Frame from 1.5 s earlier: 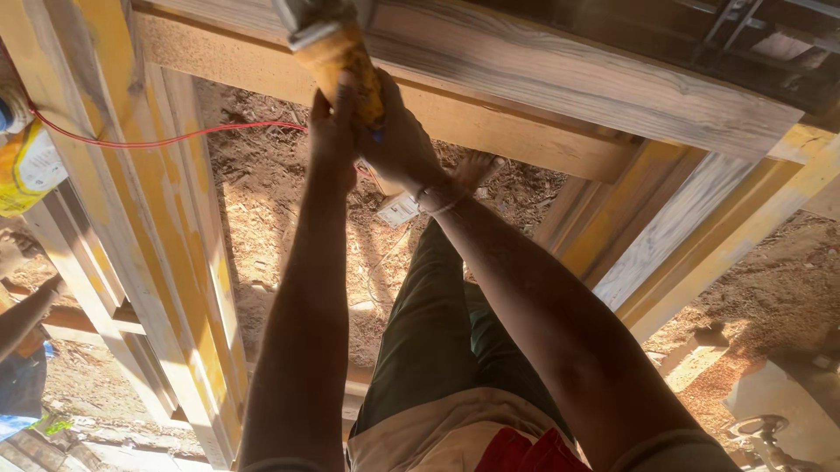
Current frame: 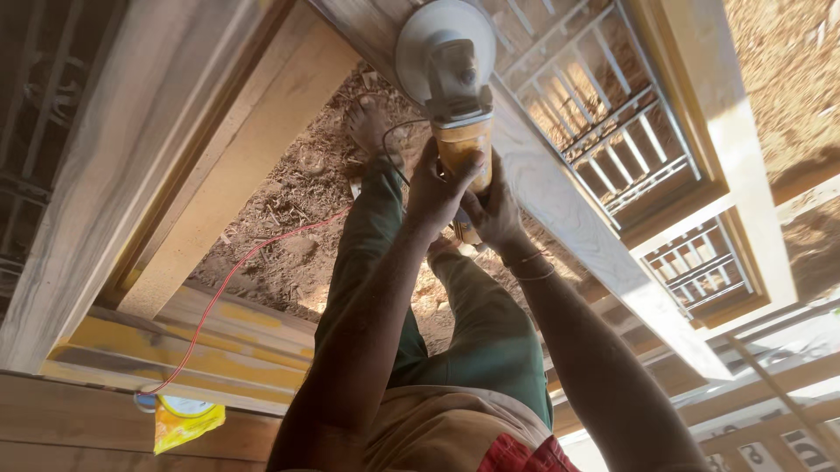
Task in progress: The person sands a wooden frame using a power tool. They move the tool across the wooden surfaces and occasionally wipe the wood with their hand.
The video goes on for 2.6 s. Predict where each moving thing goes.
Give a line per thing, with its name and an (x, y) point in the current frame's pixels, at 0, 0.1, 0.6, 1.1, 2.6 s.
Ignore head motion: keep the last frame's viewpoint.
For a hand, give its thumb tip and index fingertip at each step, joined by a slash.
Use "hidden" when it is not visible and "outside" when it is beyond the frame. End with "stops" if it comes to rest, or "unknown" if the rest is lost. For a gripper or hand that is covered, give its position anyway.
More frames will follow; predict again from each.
yellow angle grinder with sanding disc: (458, 111) (504, 147) (645, 260) (709, 241) (710, 218)
left hand: (480, 159)/(459, 134) (522, 194)/(497, 170) (666, 297)/(638, 265) (722, 281)/(691, 251) (654, 238)/(646, 176)
right hand: (457, 187)/(481, 140) (497, 218)/(519, 173) (636, 311)/(653, 275) (683, 286)/(698, 261) (687, 254)/(683, 235)

